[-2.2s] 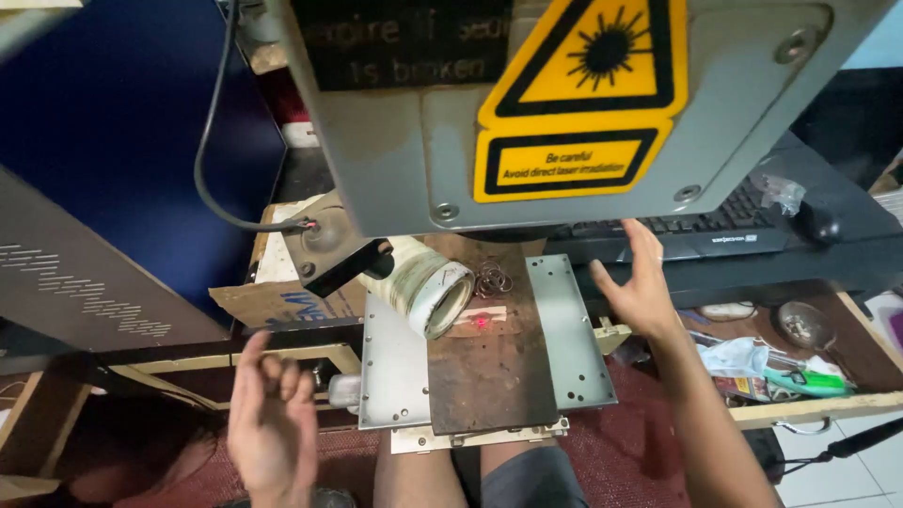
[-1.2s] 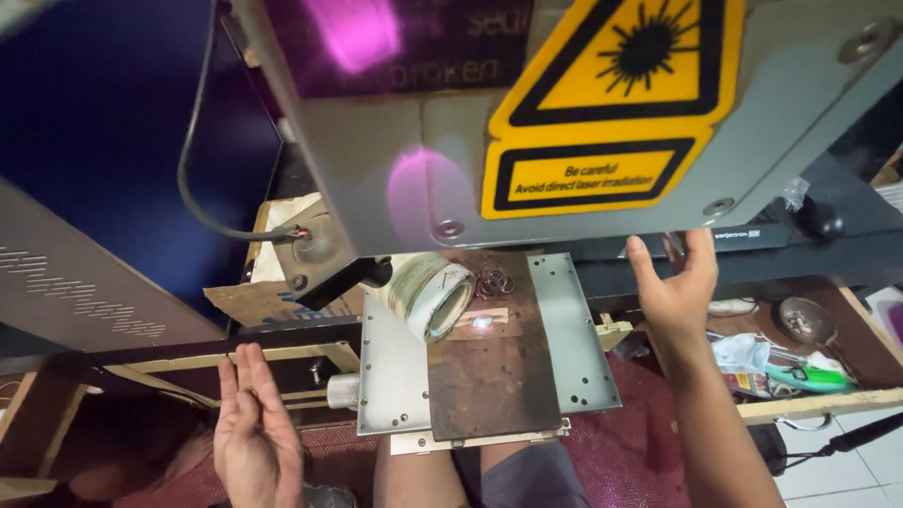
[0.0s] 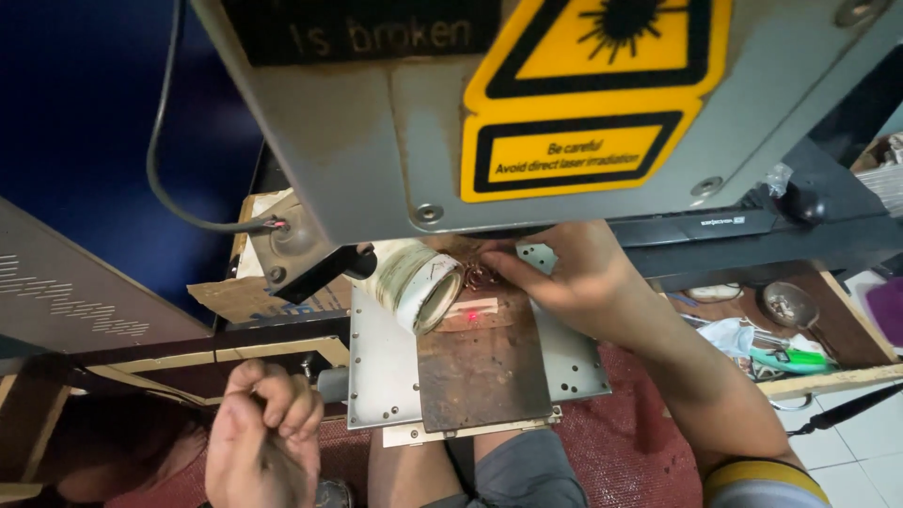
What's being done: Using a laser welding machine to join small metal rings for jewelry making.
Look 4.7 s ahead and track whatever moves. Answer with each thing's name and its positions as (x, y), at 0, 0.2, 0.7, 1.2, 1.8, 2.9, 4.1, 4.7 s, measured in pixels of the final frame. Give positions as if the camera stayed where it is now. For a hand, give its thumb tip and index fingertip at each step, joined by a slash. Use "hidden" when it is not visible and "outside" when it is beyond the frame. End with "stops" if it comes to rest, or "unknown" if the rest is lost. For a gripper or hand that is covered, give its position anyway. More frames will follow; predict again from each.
small metal ring: hidden hidden (462, 374) (468, 357) (471, 332) (465, 310) stops
left hand: (242, 396)/(268, 377) (250, 401)/(305, 385) (461, 379)/(484, 323) (466, 384)/(456, 341) (459, 333)/(458, 332) (426, 296)/(435, 342) (421, 305)/(435, 352) (435, 347)/(424, 323)
right hand: (483, 259)/(490, 262) (489, 252)/(481, 245) (468, 405)/(458, 385) (487, 358)/(475, 357) (479, 333)/(485, 325) (478, 303)/(492, 291) (476, 306)/(478, 298) (519, 319)/(518, 285)

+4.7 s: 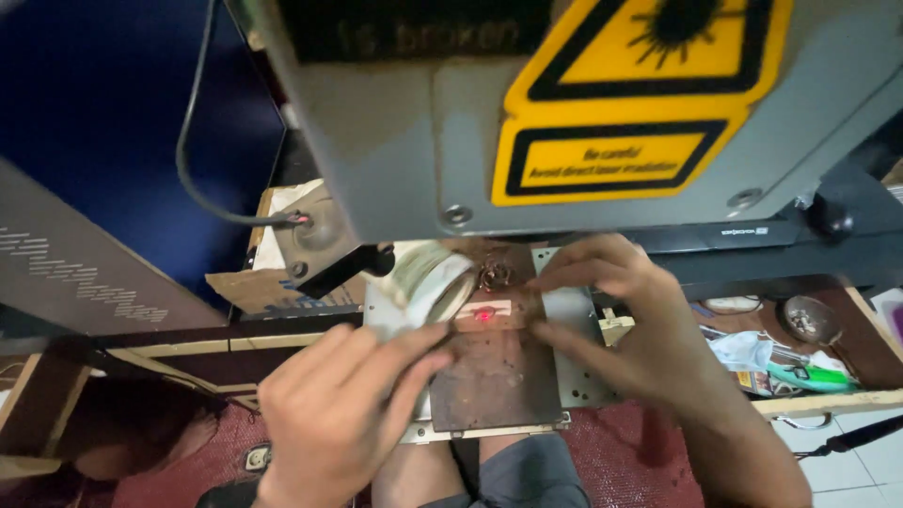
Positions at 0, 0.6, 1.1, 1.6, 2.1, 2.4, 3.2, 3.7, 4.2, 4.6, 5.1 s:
small metal ring: (484, 315) (484, 315) (484, 315) (484, 315) (484, 315) (484, 315) (484, 315) (484, 315) (484, 315) (495, 278) hidden
left hand: (448, 350)/(438, 325) (449, 395)/(413, 338) (454, 403)/(414, 338) (453, 407)/(412, 336) (451, 410)/(411, 337) (416, 407)/(405, 319) (256, 374)/(248, 361) (262, 378)/(252, 377) (248, 385)/(233, 380) (253, 372)/(254, 345) (334, 387)/(358, 368)
right hand: (533, 324)/(534, 289) (555, 415)/(541, 278) (557, 412)/(540, 277) (557, 412)/(539, 278) (555, 414)/(538, 279) (548, 395)/(570, 267) (604, 268)/(626, 236) (640, 249)/(655, 230) (521, 319)/(508, 305) (510, 297)/(508, 278) (527, 255)/(520, 228)

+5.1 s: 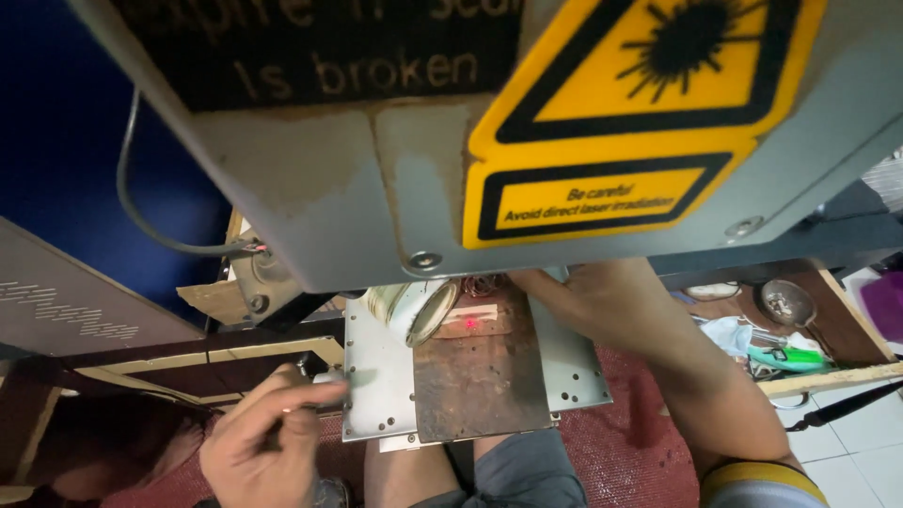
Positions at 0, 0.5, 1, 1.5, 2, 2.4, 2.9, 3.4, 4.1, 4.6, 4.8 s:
small metal ring: hidden (463, 413) (481, 386) (466, 374) (484, 368) (463, 323) stops
left hand: (313, 411)/(339, 386) (487, 436)/(477, 400) (467, 388)/(463, 377) (457, 380)/(454, 384) (468, 382)/(463, 373) (440, 335)/(430, 338) (446, 300)/(439, 329) (470, 346)/(440, 327) (434, 425)/(398, 338) stops
right hand: (509, 259)/(501, 231) (487, 423)/(481, 404) (496, 378)/(493, 377) (509, 398)/(485, 383) (489, 370)/(498, 363) (482, 314)/(484, 307) (489, 319)/(481, 313) (495, 320)/(491, 283) (548, 438)/(528, 301) (551, 435)/(524, 296) (545, 430)/(526, 294)

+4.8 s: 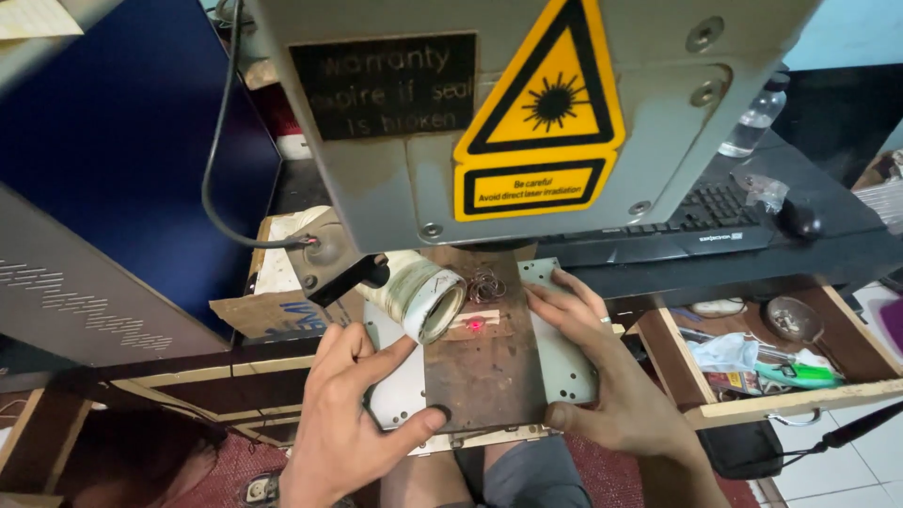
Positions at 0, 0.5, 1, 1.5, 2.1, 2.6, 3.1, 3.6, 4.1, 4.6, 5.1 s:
small metal ring: (476, 325) (476, 325) (476, 325) (476, 325) (476, 325) (469, 319) (490, 282) hidden hidden hidden hidden
small metal ring: hidden hidden hidden hidden (276, 416) (353, 392) (463, 359) (489, 344) (475, 325) stops
left hand: (445, 412)/(414, 339) (278, 389)/(279, 355) (280, 416)/(259, 379) (294, 427)/(252, 393) (303, 410)/(263, 393) (413, 374)/(408, 382) (454, 355)/(453, 343) (490, 359)/(473, 332) (459, 327)/(414, 290) (472, 306)/(422, 246) (468, 307)/(424, 247)
right hand: (544, 413)/(527, 297) (585, 262)/(608, 214) (575, 276)/(611, 223) (577, 276)/(616, 223) (571, 270)/(571, 242) (473, 328)/(488, 315) (501, 281)/(495, 274) (489, 349)/(500, 342) (479, 321)/(494, 317) stops

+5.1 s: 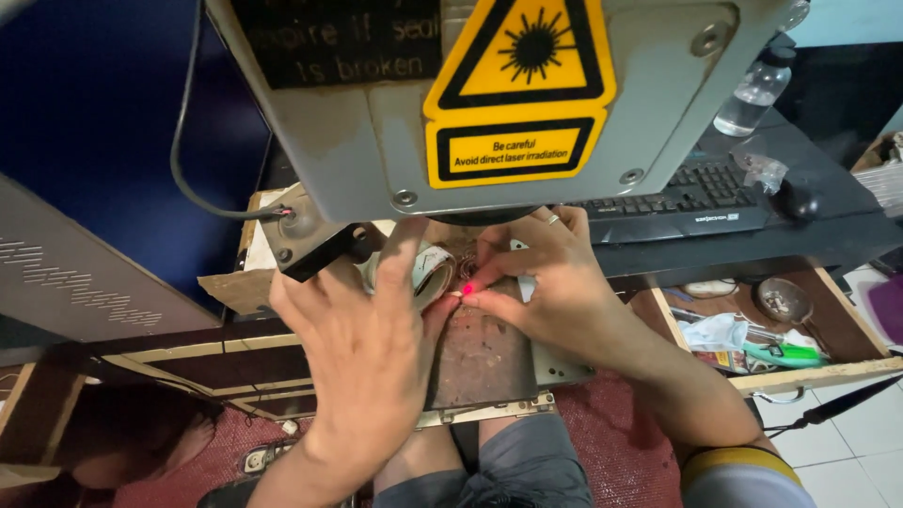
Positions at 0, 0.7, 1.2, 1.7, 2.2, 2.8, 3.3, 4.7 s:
left hand: (455, 282)/(410, 220) (426, 379)/(409, 325) (427, 389)/(415, 311) (324, 400)/(375, 306) (362, 399)/(333, 371) (345, 357)/(289, 305) (364, 459)/(373, 387) (231, 199)/(225, 242)
right hand: (464, 302)/(479, 291) (535, 378)/(514, 266) (536, 376)/(517, 271) (576, 244)/(591, 209) (570, 260)/(611, 209) (572, 256)/(611, 219) (508, 302)/(508, 288) (521, 231)/(516, 219)

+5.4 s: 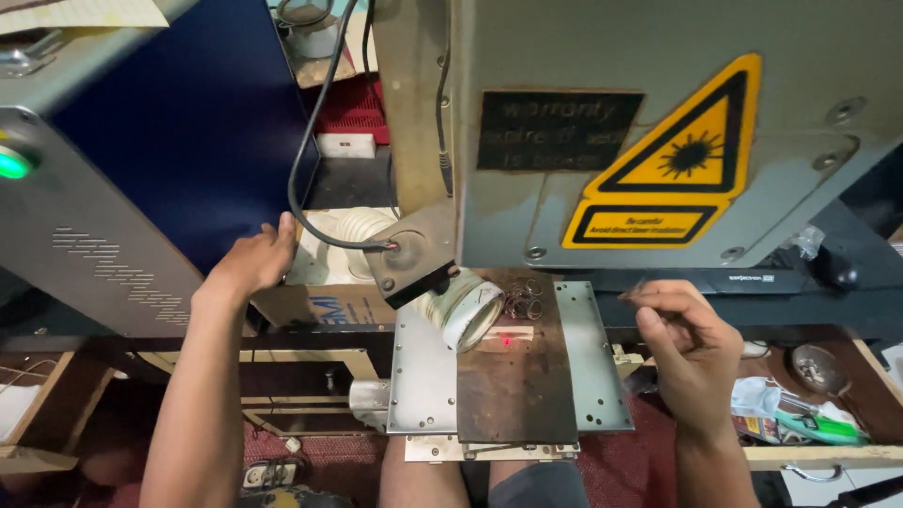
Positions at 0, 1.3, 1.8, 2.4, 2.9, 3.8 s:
left hand: (292, 214)/(282, 232) (285, 244)/(277, 229) (309, 314)/(279, 312) (298, 308)/(248, 254) (300, 309)/(253, 255) (299, 312)/(238, 266)
right hand: (644, 309)/(633, 307) (634, 437)/(628, 430) (608, 448)/(604, 448) (585, 449)/(584, 454) (577, 454)/(578, 452) (574, 458)/(576, 463)

